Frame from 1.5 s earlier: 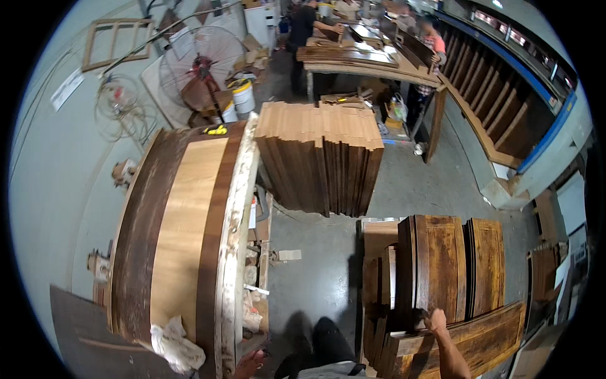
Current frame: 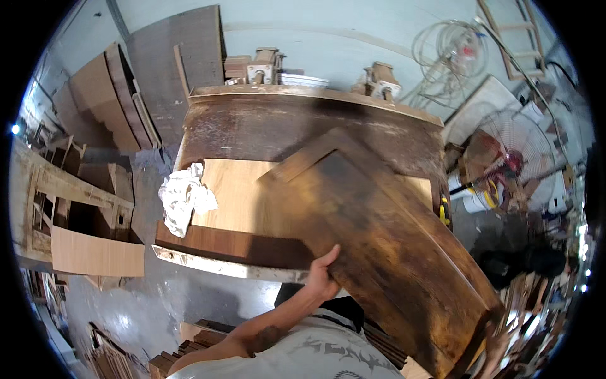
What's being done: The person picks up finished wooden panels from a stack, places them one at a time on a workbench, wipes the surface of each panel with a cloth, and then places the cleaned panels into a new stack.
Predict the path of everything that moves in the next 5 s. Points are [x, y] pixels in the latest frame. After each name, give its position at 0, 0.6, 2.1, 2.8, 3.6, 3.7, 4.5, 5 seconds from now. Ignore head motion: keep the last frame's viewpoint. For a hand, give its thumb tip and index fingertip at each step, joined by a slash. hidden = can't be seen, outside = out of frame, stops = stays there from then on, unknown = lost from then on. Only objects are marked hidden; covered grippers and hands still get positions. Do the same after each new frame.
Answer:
dark brown wooden panel: [383, 251] [311, 144] [319, 148] [329, 150] [335, 153] [332, 153] [309, 149] [309, 145]
left hand: [335, 247]/[349, 244] [286, 152]/[296, 160] [220, 145]/[210, 142] [232, 142]/[223, 135] [238, 142]/[231, 132] [238, 142]/[231, 132] [235, 168]/[229, 156] [191, 190]/[171, 174]
right hand: [494, 316]/[515, 304] [402, 140]/[414, 143] [394, 157]/[401, 154] [393, 155]/[402, 151] [393, 156]/[402, 151] [391, 156]/[400, 152] [386, 156]/[394, 154] [370, 157]/[370, 145]

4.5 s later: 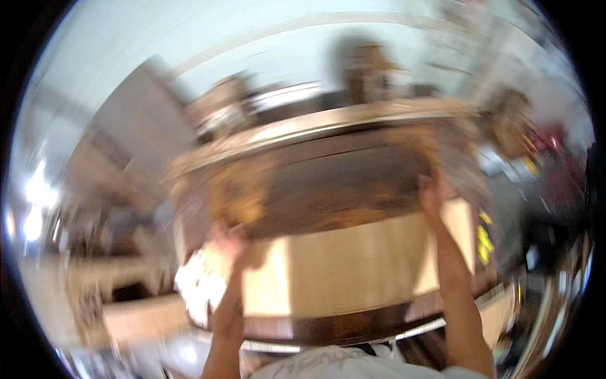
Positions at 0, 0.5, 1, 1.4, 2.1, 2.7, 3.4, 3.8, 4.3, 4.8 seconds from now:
dark brown wooden panel: [327, 185] [326, 179] [326, 179] [326, 179] [326, 179] [326, 179] [326, 179] [337, 179] [357, 284] [345, 285]
crumpled white cloth: [199, 284] [200, 276] [200, 258] [203, 242] [202, 229] [203, 232] [195, 279] stops
left hand: [245, 234]/[234, 223] [208, 262]/[185, 254] [198, 247]/[200, 242] [214, 224]/[213, 225] [223, 215]/[223, 221] [219, 221]/[221, 223] [202, 229]/[207, 228] [210, 172]/[200, 175] [187, 290]/[202, 283] [237, 302]/[231, 292]
right hand: [423, 180]/[433, 174] [402, 189]/[401, 173] [392, 194]/[391, 180] [391, 199]/[390, 183] [390, 197]/[389, 182] [390, 197]/[388, 182] [389, 194]/[389, 182] [441, 138]/[451, 140] [513, 274]/[497, 263] [468, 286]/[477, 277]

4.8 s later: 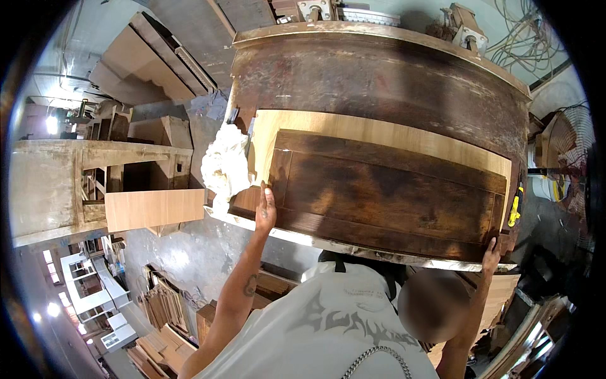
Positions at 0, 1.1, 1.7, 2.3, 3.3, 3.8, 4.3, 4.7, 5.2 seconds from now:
dark brown wooden panel: [388, 196] [387, 187] [387, 205] [387, 200] [397, 186] [381, 202] stops
dark brown wooden panel: hidden hidden hidden hidden hidden [424, 362] hidden [449, 239] [401, 113]
crumpled white cloth: [227, 166] [240, 155] [243, 149] [237, 151] [223, 173] stops
left hand: [270, 192]/[262, 184] [277, 147]/[271, 147] [282, 151]/[268, 149] [265, 148]/[259, 148] [311, 209]/[298, 217] [448, 336]/[451, 330] outside [405, 270]/[421, 261] [376, 135]/[374, 139]
right hand: [494, 238]/[500, 237] [490, 233]/[499, 233] [486, 241]/[498, 241] [486, 237]/[497, 238] [439, 369]/[432, 375] outside/[420, 368] unknown

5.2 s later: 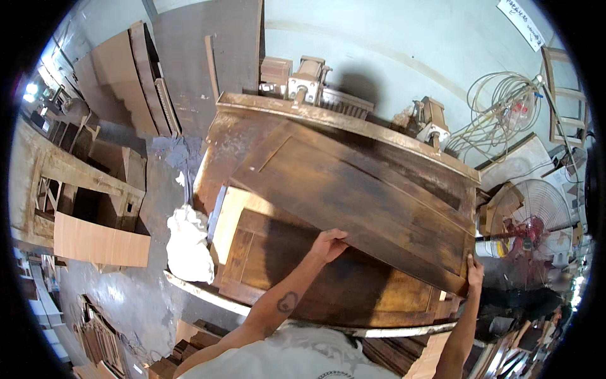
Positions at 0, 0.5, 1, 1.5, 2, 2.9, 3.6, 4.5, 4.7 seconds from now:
dark brown wooden panel: [360, 204] [351, 190] [353, 185] [356, 186] [356, 190] [356, 187] stops
crumpled white cloth: [189, 244] [189, 244] [189, 244] [189, 244] [189, 244] [189, 244] [189, 240] [214, 221] [221, 214]
flat blue-gray strip: [217, 210] [217, 210] [217, 210] [217, 210] [217, 210] [217, 210] [217, 210] [226, 185] [230, 180]
left hand: [342, 232]/[340, 236] [304, 184]/[302, 192] [277, 184]/[241, 166] [277, 182]/[250, 166] [270, 182]/[249, 167] [275, 180]/[251, 165] [193, 221]/[175, 214] [239, 222]/[226, 221] [241, 200]/[237, 209]
right hand: [469, 256]/[468, 261] [438, 208]/[449, 206] [436, 220]/[446, 218] stops

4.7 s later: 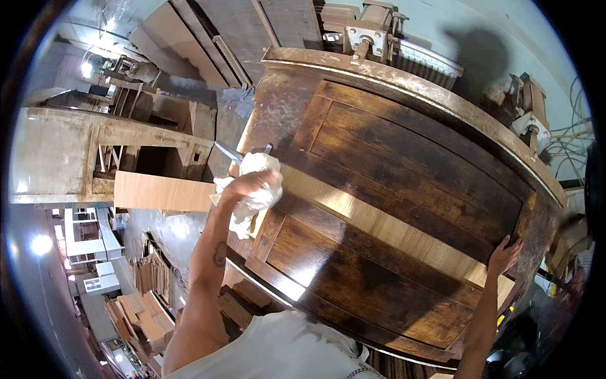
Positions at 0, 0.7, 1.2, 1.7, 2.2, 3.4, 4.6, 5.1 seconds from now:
dark brown wooden panel: [417, 169] [417, 169] [417, 169] [417, 169] [417, 169] [426, 174] [457, 213] [452, 207]
crumpled white cloth: [252, 189] [276, 151] [284, 140] [278, 143] [246, 154] [232, 240] stops
flat blue-gray strip: [267, 151] hidden hidden hidden [278, 127] stops
left hand: [276, 174]/[277, 180] [296, 154]/[284, 156] [303, 152]/[290, 143] [294, 157]/[283, 142] [243, 167]/[235, 168] [284, 142]/[283, 146] [232, 96]/[243, 107] [226, 93]/[236, 100]
right hand: [508, 237]/[521, 238] [507, 236]/[520, 239] [509, 238]/[520, 239] [509, 237]/[521, 239] [508, 236]/[520, 238] [507, 236]/[520, 237] [499, 271]/[521, 267] [504, 267]/[520, 264]

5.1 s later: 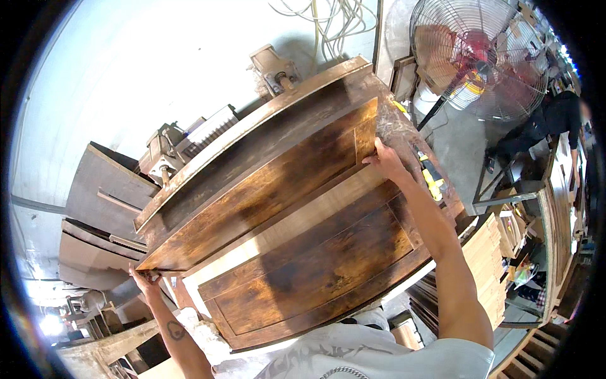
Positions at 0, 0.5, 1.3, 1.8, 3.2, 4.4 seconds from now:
dark brown wooden panel: [270, 192] [266, 216] [293, 278] [305, 282] [273, 296] [273, 296]
crumpled white cloth: [205, 334] [205, 334] [205, 334] [205, 334] [195, 327] [200, 323]
left hand: [129, 265]/[139, 264] [145, 292]/[149, 285] [226, 328]/[225, 326] [231, 332]/[228, 331] [195, 317]/[197, 316] [217, 295]/[212, 297]
right hand: [369, 158]/[374, 138] [406, 134]/[395, 133] [436, 210]/[442, 198] [423, 226]/[430, 217] [398, 228]/[409, 214] [398, 235]/[408, 221]

